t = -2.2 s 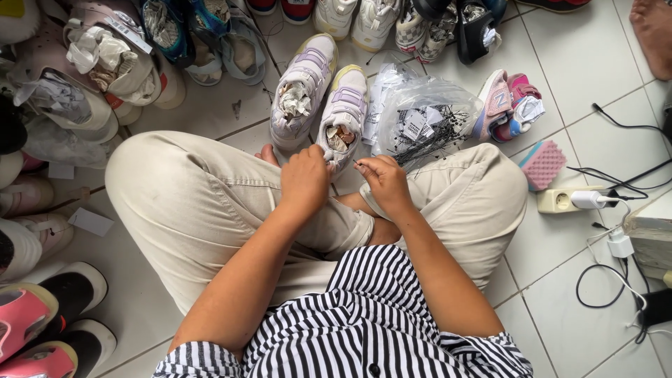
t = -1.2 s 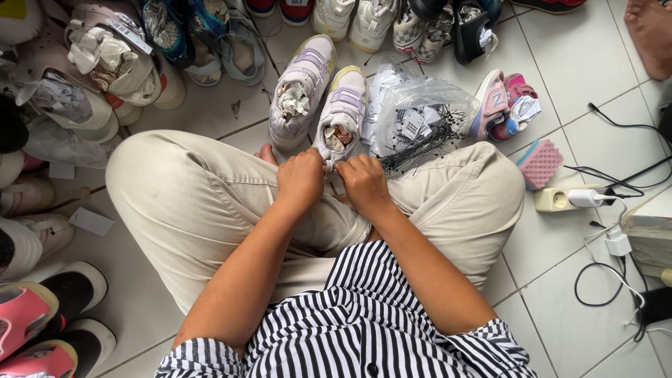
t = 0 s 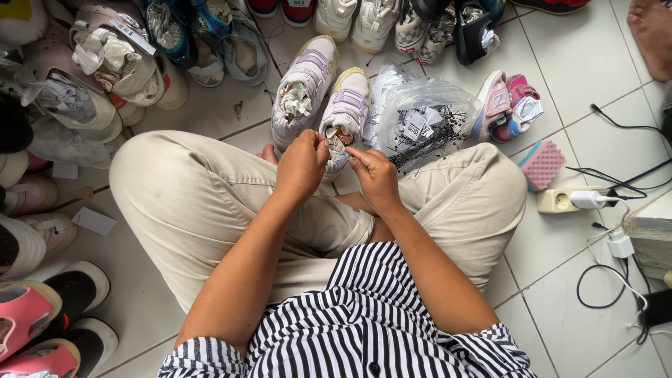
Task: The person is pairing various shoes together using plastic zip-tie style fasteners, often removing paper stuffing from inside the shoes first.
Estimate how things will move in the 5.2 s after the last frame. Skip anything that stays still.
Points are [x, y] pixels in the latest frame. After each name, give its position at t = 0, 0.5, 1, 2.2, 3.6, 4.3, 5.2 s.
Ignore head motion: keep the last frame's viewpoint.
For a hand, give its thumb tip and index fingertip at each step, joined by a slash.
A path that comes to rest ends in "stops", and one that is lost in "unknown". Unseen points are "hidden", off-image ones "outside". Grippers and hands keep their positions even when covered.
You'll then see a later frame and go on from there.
thin black plastic fastener: [338, 150] [339, 159] [342, 170] [346, 150] [346, 154] [347, 152] hidden
left hand: [326, 143]/[323, 145] [332, 159]/[328, 161] [320, 176]/[313, 169] [332, 147]/[330, 147] [341, 154]/[341, 141] [343, 153]/[347, 138] [343, 160]/[341, 151]
right hand: [349, 157]/[346, 149] [342, 159]/[340, 156] [343, 170]/[342, 168] [355, 156]/[355, 147] [350, 154]/[350, 149] [350, 152]/[348, 155] [349, 156]/[346, 160]

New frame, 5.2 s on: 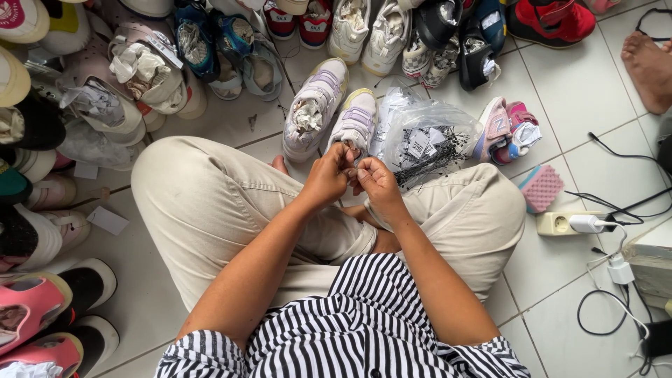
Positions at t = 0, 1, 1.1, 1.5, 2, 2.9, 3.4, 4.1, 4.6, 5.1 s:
white and lilac sneaker: [314, 107] [314, 107] [314, 107] [311, 104] outside outside outside hidden hidden hidden
white and lilac sneaker: [354, 128] [352, 136] [348, 140] [346, 140] outside outside outside hidden hidden hidden
left hand: [352, 171]/[350, 162] [325, 145]/[323, 132] [298, 134]/[277, 111] [307, 143]/[292, 134] outside outside outside [412, 165]/[392, 133] [396, 118]/[388, 94] [434, 55]/[454, 23]
right hand: [358, 168]/[354, 171] [367, 158]/[364, 160] [354, 161]/[369, 159] [348, 164]/[363, 151] outside outside outside [445, 146]/[476, 134] [491, 105]/[488, 100] [466, 100]/[482, 86]

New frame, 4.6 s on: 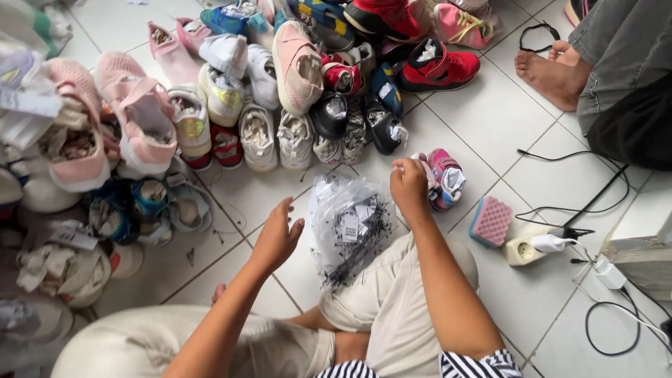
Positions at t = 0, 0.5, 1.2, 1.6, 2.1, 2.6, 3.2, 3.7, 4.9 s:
black Adidas sandal: [330, 116] [331, 114] [288, 184] [234, 250] stops
black Adidas sandal: [383, 127] [381, 130] [395, 151] [278, 253] stops
left hand: [301, 221]/[290, 199] [330, 144]/[333, 115] [288, 224]/[291, 219] [242, 276]/[245, 276] [267, 292]/[251, 288] [328, 252]/[323, 238] [321, 246]/[314, 234] [323, 246]/[314, 235] [327, 238]/[327, 225]
right hand: [398, 170]/[393, 165] [384, 162]/[392, 147] [403, 163]/[410, 170] [275, 286]/[277, 284] [346, 242]/[338, 241] [343, 225]/[351, 225] [344, 226]/[349, 224] [345, 225]/[343, 216] [331, 231]/[325, 221]

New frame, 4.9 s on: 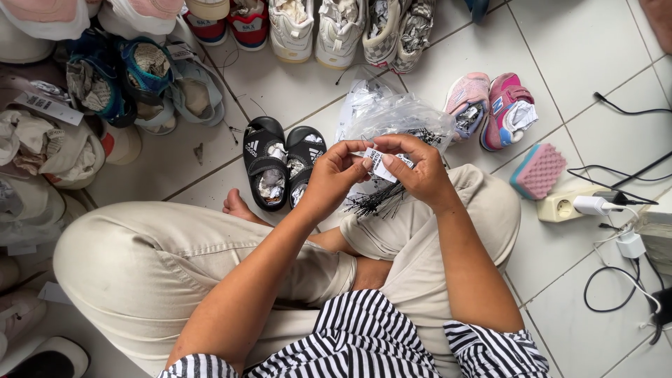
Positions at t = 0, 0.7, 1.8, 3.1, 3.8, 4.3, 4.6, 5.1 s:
white paper tag: [382, 164] [390, 196] hidden hidden [336, 209] [331, 217] hidden hidden
left hand: [371, 161]/[371, 146] [375, 191]/[375, 139] [299, 178]/[304, 172] [291, 182]/[286, 159] [290, 170]/[289, 164] [299, 177]/[298, 165] [295, 173]/[298, 169] [293, 172]/[297, 171]
right hand: [383, 156]/[375, 141] [367, 163]/[367, 160] [362, 152]/[356, 150] [324, 176]/[322, 175] [324, 181]/[320, 182] [318, 187]/[314, 193] [316, 183]/[317, 191] [308, 184]/[316, 188]

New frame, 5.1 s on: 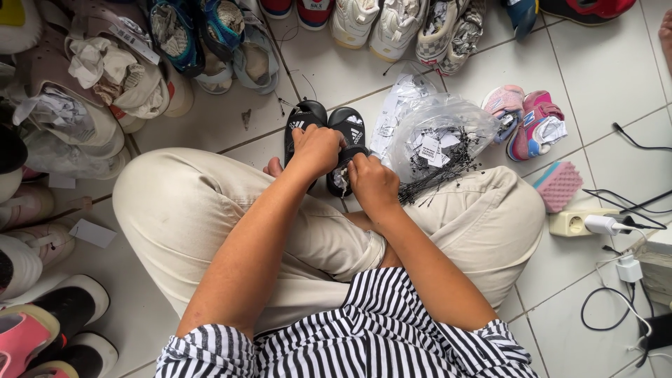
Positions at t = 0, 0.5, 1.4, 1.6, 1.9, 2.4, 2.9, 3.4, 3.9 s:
left hand: [338, 150]/[342, 150] [341, 150]/[339, 150] [340, 148]/[341, 150] [338, 150]/[341, 151] [337, 150]/[341, 151] [333, 151]/[340, 154] [338, 150]/[340, 151] [340, 148]/[341, 148] [334, 141]/[342, 129]
right hand: [352, 163]/[358, 169] [348, 161]/[361, 169] [360, 169]/[359, 164] [360, 173]/[360, 169] [356, 168]/[357, 160] [361, 174]/[363, 177] [352, 164]/[354, 167] [344, 162]/[347, 164] [347, 168]/[346, 166]

